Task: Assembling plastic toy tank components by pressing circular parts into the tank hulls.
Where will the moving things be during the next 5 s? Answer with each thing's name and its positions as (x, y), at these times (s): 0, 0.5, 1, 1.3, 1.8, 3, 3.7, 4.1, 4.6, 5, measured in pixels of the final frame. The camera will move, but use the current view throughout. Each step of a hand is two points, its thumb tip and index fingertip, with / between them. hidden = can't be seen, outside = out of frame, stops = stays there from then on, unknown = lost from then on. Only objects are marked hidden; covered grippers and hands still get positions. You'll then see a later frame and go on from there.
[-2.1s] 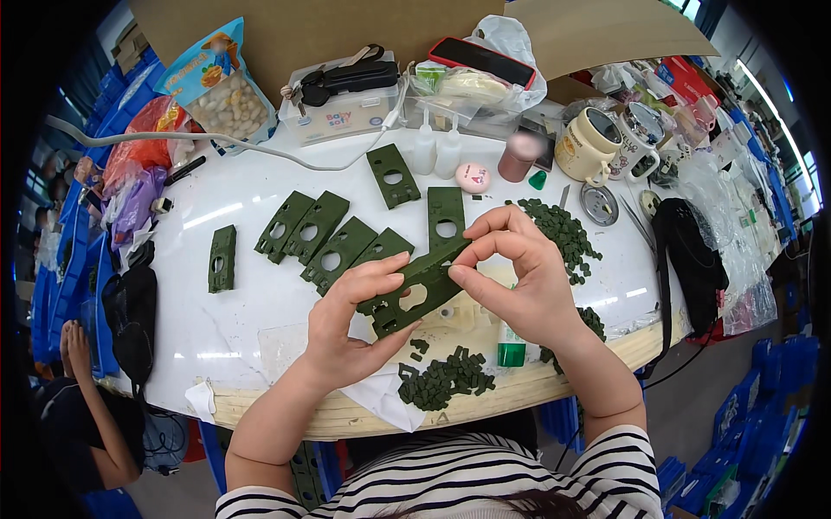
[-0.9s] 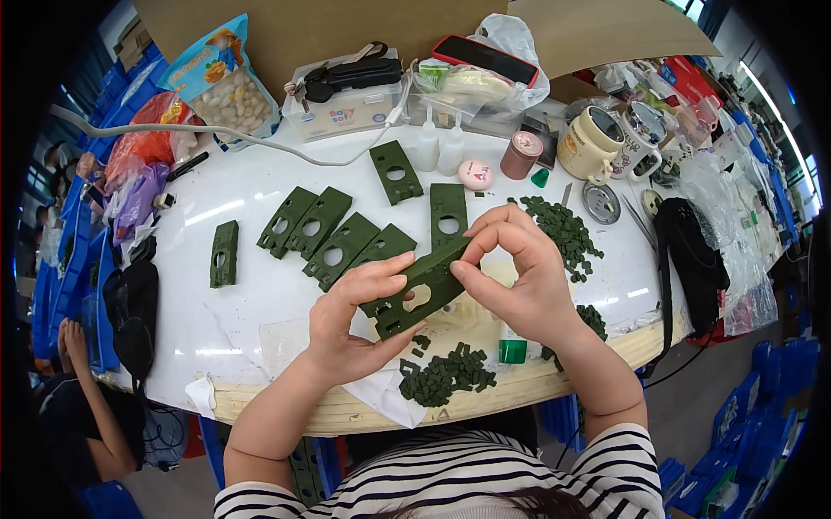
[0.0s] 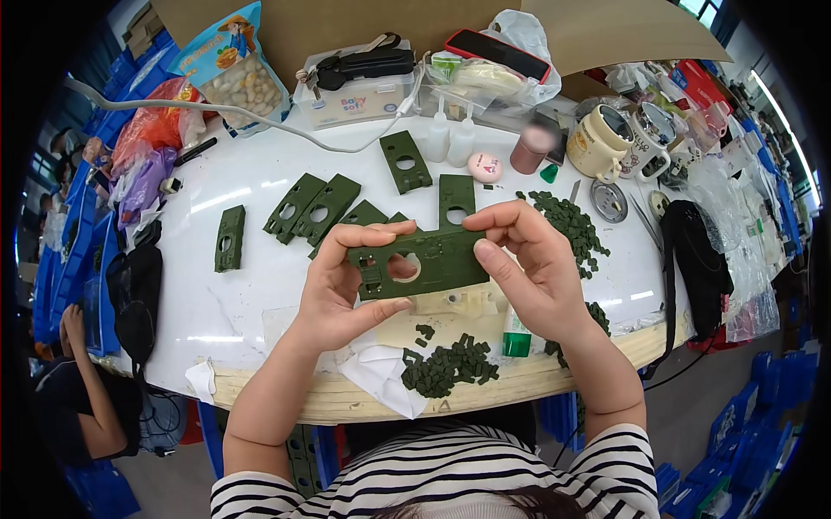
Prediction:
green toy tank hull: (418, 263) (422, 271) (419, 273) (375, 227) (343, 217) (420, 316) (440, 333) stops
small green plastic hatch piece: hidden hidden hidden hidden hidden (458, 282) (433, 306) (433, 306) (434, 305) hidden
left hand: (407, 309)/(390, 241) (410, 315)/(394, 246) (409, 314)/(394, 250) (365, 269)/(328, 195) (304, 234)/(315, 175) (402, 320)/(422, 239) (430, 347)/(441, 257) stops
right hand: (479, 249)/(471, 226) (463, 259)/(475, 238) (461, 258)/(474, 239) (478, 246)/(484, 234) (439, 371)/(435, 362) (468, 285)/(467, 283) (443, 316)/(451, 308) stops

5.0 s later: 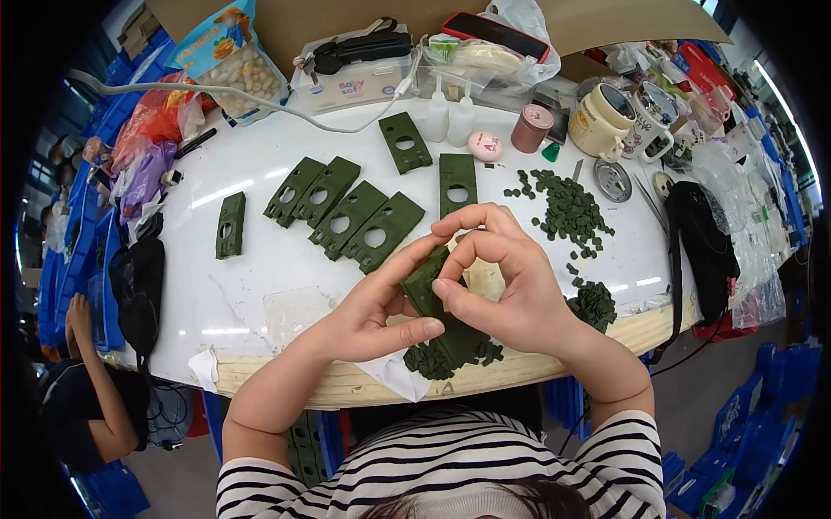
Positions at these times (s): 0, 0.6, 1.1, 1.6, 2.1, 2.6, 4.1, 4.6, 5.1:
green toy tank hull: (441, 311) (441, 310) (441, 310) (419, 328) (412, 335) (415, 339) (372, 263) stops
left hand: (436, 329)/(436, 235) (434, 328)/(433, 233) (428, 332)/(441, 236) (408, 317)/(453, 263) (412, 318)/(456, 275) (420, 330)/(459, 284) (390, 302)/(398, 221) (386, 304)/(398, 223) (389, 296)/(406, 223)
right hand: (443, 292)/(457, 285) (442, 292)/(458, 282) (447, 291)/(464, 281) (445, 304)/(429, 252) (450, 320)/(417, 268) (449, 313)/(424, 279) (571, 271)/(578, 266) (569, 279)/(578, 273) (571, 258)/(571, 247)

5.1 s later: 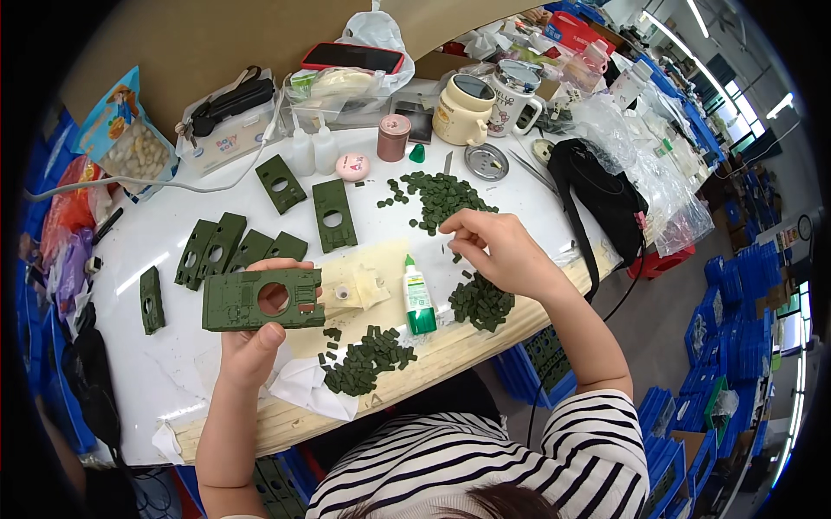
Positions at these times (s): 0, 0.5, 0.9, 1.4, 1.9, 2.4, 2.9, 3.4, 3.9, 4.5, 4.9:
green toy tank hull: (264, 300) (257, 295) (257, 292) (255, 291) (261, 292) (264, 294) (267, 294) (255, 280) (260, 271) (265, 269) (267, 271)
metal tweezers: (532, 171) (532, 171) (532, 171) (532, 171) (532, 171) (551, 189) (511, 160) (509, 170) (505, 184) stops
left hand: (280, 327)/(287, 259) (272, 322)/(283, 257) (271, 318)/(279, 257) (267, 317)/(277, 255) (278, 317)/(284, 255) (287, 321)/(287, 256) (292, 322)/(290, 258) (265, 298)/(275, 230) (253, 283)/(277, 227) (262, 285)/(279, 229) (268, 286)/(282, 232)
right hand: (455, 245)/(453, 235) (456, 250)/(461, 245) (442, 245)/(447, 240) (578, 224)/(571, 220) (564, 186)/(571, 195) (566, 208)/(568, 207) (523, 181)/(530, 181) (416, 172)/(404, 161) (361, 274)/(350, 269) (358, 259)/(343, 239) (359, 260)/(351, 248)

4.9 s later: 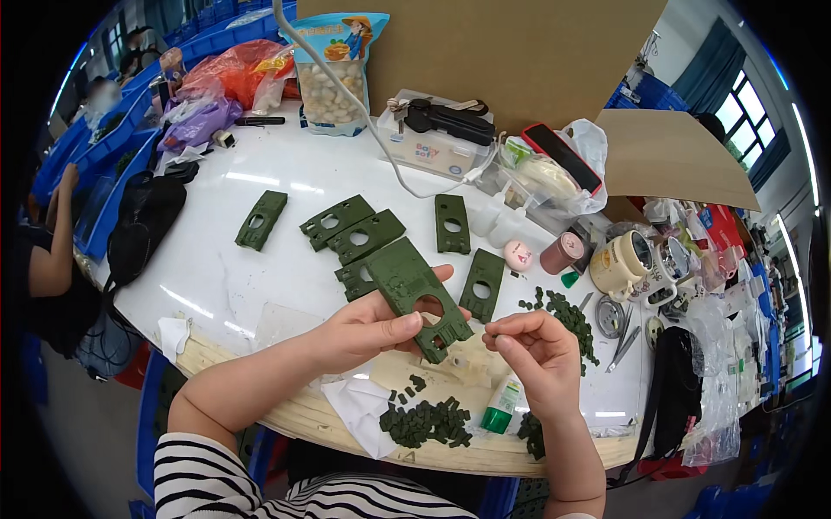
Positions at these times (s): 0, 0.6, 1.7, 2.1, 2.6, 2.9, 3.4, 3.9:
green toy tank hull: (418, 297) (428, 297) (425, 305) (426, 305) (431, 311) (431, 317) stops
small green plastic hatch piece: (493, 337) hidden hidden (498, 339) (481, 355) (467, 365) (460, 371) hidden
left hand: (420, 314)/(445, 272) (431, 316)/(454, 272) (429, 327)/(452, 279) (436, 339)/(455, 273) (443, 349)/(461, 287) (444, 357)/(460, 296) (443, 362)/(462, 302) (444, 361)/(460, 304)
right hand: (499, 344)/(500, 330) (507, 343)/(506, 321) (494, 350)/(492, 329) (497, 351)/(496, 330) (482, 368)/(489, 358) (471, 375)/(475, 367) (466, 381)/(471, 374) unknown

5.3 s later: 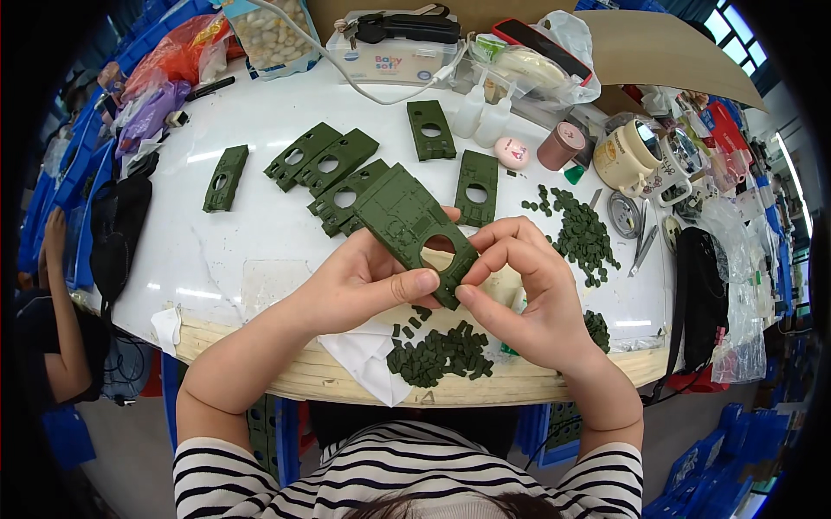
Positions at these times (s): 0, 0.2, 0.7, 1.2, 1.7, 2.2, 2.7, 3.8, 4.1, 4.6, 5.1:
green toy tank hull: (417, 234) (415, 233) (416, 235) (406, 234) (407, 237) (402, 228) (401, 206) (421, 220) (313, 117) (240, 163) (230, 167)
left hand: (437, 277)/(449, 209) (436, 276)/(450, 211) (438, 281)/(450, 210) (436, 284)/(437, 198) (437, 285)/(437, 201) (432, 277)/(434, 197) (405, 232)/(437, 183) (407, 234)/(440, 200) (295, 120)/(314, 119) (235, 166)/(240, 166) (231, 187)/(225, 175)
right hand: (466, 297)/(477, 285) (468, 293)/(477, 278) (465, 293)/(474, 278) (465, 289)/(478, 273) (467, 289)/(477, 275) (461, 292)/(462, 270) (468, 303)/(483, 269) (459, 320)/(466, 269) (475, 296)/(474, 271) (480, 283)/(475, 273) (482, 286)/(476, 274)

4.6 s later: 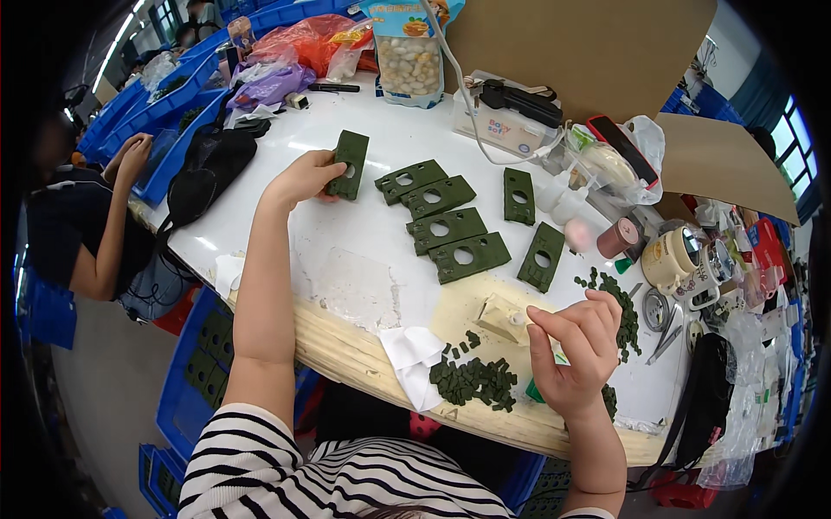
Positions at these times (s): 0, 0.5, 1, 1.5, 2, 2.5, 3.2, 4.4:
green toy tank hull: (347, 165) (336, 164) (339, 164) (304, 167) stops
green toy tank hull: (410, 179) (410, 179) (410, 179) (410, 179) (400, 180) (472, 218) (524, 288) (529, 308)
small round green plastic part: hidden hidden hidden hidden hidden hidden (569, 292) (549, 302)
left hand: (346, 165)/(348, 167) (335, 181)/(331, 169) (336, 186)/(333, 176) (368, 179)/(361, 147) (377, 199)/(381, 154) (421, 240)/(448, 190) (468, 304)/(508, 258) (473, 325)/(517, 284)
right hand: (532, 325)/(534, 313) (533, 328)/(533, 315) (535, 323)/(533, 316) (554, 310)/(558, 300) (609, 300)/(612, 299) (585, 319)/(592, 313) (570, 302)/(570, 287) (554, 316)/(560, 315)

